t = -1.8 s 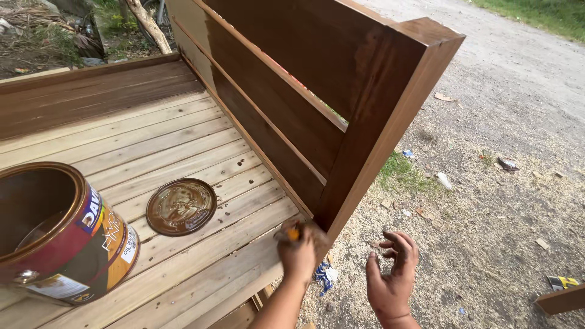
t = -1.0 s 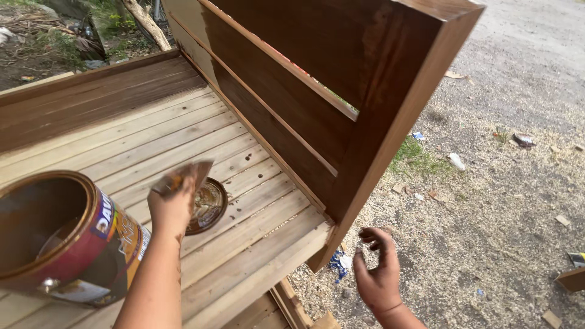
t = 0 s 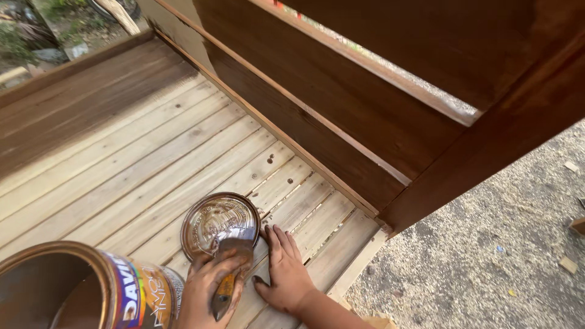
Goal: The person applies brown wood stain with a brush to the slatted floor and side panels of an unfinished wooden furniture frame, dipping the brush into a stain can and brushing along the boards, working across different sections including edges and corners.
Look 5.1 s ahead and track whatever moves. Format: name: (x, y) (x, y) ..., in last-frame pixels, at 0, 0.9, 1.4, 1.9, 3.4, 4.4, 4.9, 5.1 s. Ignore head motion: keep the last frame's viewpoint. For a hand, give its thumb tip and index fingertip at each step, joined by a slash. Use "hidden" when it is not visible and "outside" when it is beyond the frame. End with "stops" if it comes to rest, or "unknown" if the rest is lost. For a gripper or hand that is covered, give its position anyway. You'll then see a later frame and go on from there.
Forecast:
paintbrush with orange handle: (229, 272) (352, 304) (371, 274) (361, 279) (366, 286) (356, 272) (362, 272) (363, 296)
left hand: (240, 282)/(241, 261) (350, 308)/(351, 288) (374, 270)/(381, 254) (368, 283)/(370, 266) (373, 285)/(373, 274) (348, 269)/(349, 262) (356, 272)/(358, 262) (368, 288)/(370, 279)
right hand: (255, 282)/(268, 225) (387, 306)/(395, 277) outside/(431, 305) outside/(439, 310) outside/(429, 310) outside/(440, 313) outside/(442, 310) outside/(439, 310)

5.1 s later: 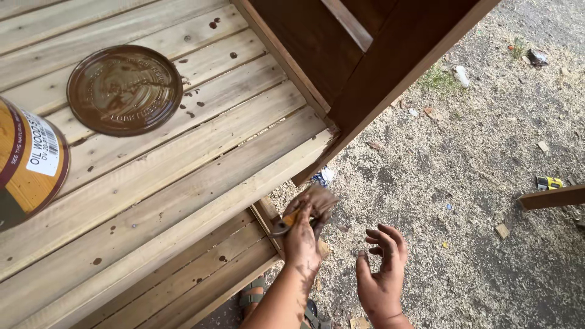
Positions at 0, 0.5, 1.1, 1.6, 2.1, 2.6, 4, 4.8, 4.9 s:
paintbrush with orange handle: (303, 211) (316, 179) (313, 175) (313, 174) (283, 135) (294, 112) (161, 175) (98, 130) (110, 127)
left hand: (309, 204)/(314, 197) (329, 179)/(332, 169) (322, 176)/(325, 167) (322, 176)/(326, 164) (285, 129)/(286, 123) (313, 112)/(306, 111) (162, 154)/(177, 159) (111, 136)/(90, 109) (123, 135)/(105, 105)
right hand: (361, 253)/(372, 231) (367, 252)/(379, 231) (357, 253)/(364, 232) (351, 246)/(356, 227) (338, 243)/(342, 222) (344, 240)/(349, 217) (204, 260)/(213, 228) (194, 186)/(217, 141) (186, 180)/(211, 134)

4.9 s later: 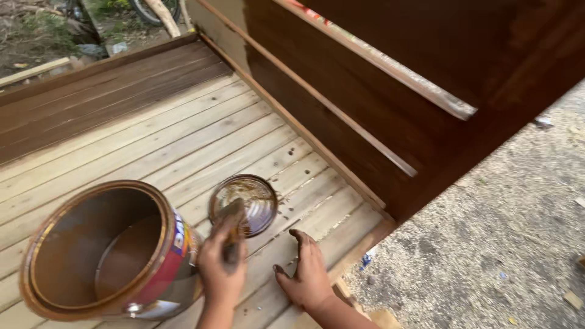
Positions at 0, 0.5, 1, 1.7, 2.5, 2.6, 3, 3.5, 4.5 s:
paintbrush with orange handle: (232, 233) (250, 217) (265, 219) (256, 220) (153, 211) (46, 220) (68, 226) (62, 220) (197, 213)
open can of wood stain: (112, 253) (119, 247) (123, 246) (49, 254) (51, 250) stops
left hand: (240, 238)/(230, 218) (260, 258)/(259, 236) (276, 256)/(273, 236) (261, 253)/(259, 231) (159, 228)/(151, 198) (61, 219)/(41, 196) (90, 223)/(86, 222) (72, 215)/(67, 218) (204, 206)/(194, 204)
right hand: (278, 269)/(294, 230) (214, 278)/(220, 204) (218, 290)/(206, 260) (167, 292)/(176, 209) (290, 204)/(310, 180) (298, 202)/(315, 187) (284, 200)/(302, 185) (277, 199)/(295, 181) (300, 225)/(317, 195)

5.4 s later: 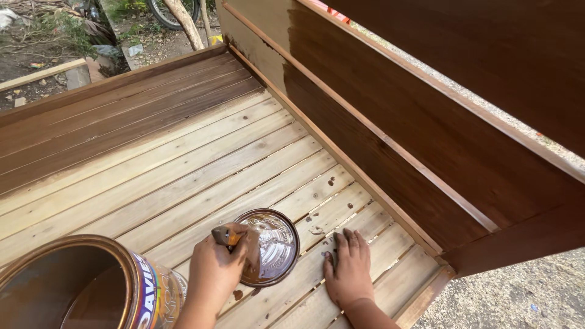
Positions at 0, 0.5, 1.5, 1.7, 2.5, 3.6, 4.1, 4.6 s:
paintbrush with orange handle: (239, 243) (240, 244) (254, 106) (254, 101) (304, 150) (388, 256) (411, 278) (396, 268)
left hand: (247, 240)/(244, 234) (248, 244)/(245, 237) (256, 102)/(253, 95) (257, 95)/(252, 92) (309, 142)/(310, 138) (397, 258)/(395, 251) (437, 284)/(432, 283) (418, 276)/(416, 276)
right hand: (328, 257)/(341, 233) (331, 255)/(342, 233) (341, 239)/(358, 225) (345, 237)/(363, 224) (318, 244)/(339, 219) (298, 265)/(325, 236) (301, 264)/(325, 236) (296, 265)/(321, 237)

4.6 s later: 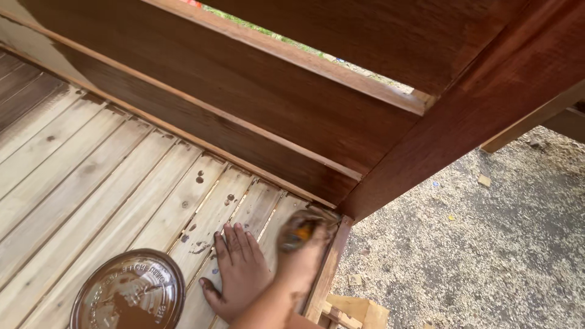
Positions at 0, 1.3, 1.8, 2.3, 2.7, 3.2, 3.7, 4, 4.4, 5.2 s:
paintbrush with orange handle: (304, 229) (312, 219) (297, 203) (262, 193) (200, 162) (203, 157) (233, 159) (147, 119) (184, 138) (64, 92)
left hand: (326, 228)/(325, 227) (327, 214)/(325, 212) (315, 205)/(312, 203) (277, 189)/(275, 180) (222, 156)/(224, 152) (219, 151)/(219, 148) (246, 161)/(246, 158) (160, 115)/(154, 108) (199, 133)/(201, 131) (75, 85)/(72, 86)
right hand: (204, 279)/(222, 233) (211, 281)/(224, 234) (232, 259)/(250, 218) (244, 273)/(249, 235) (236, 258)/(263, 216) (239, 255)/(264, 214) (228, 239)/(245, 201) (213, 225)/(233, 186) (214, 212)/(233, 179) (230, 222)/(252, 189)

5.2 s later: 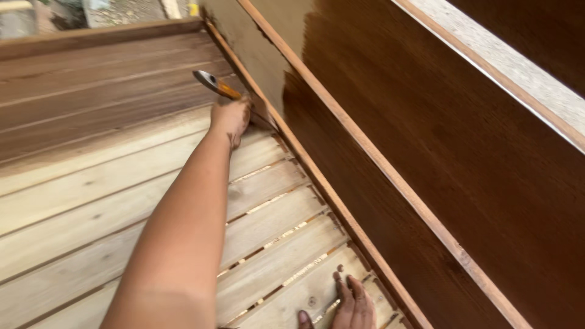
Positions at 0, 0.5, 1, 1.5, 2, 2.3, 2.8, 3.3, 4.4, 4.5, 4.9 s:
paintbrush with orange handle: (234, 96) (213, 81) (190, 83) (240, 105) (310, 201) (254, 129) (306, 184) (351, 263) outside outside outside
left hand: (247, 95)/(242, 93) (231, 77)/(226, 77) (208, 78)/(208, 80) (256, 95)/(253, 105) (323, 200)/(322, 208) (266, 120)/(265, 131) (323, 184)/(316, 188) (376, 265)/(362, 258) outside outside outside
right hand: (304, 308)/(345, 285) (332, 296)/(342, 285) (335, 284)/(348, 275) (314, 303)/(348, 283) (300, 301)/(339, 266) (305, 303)/(340, 272) (322, 301)/(343, 276) outside outside outside outside

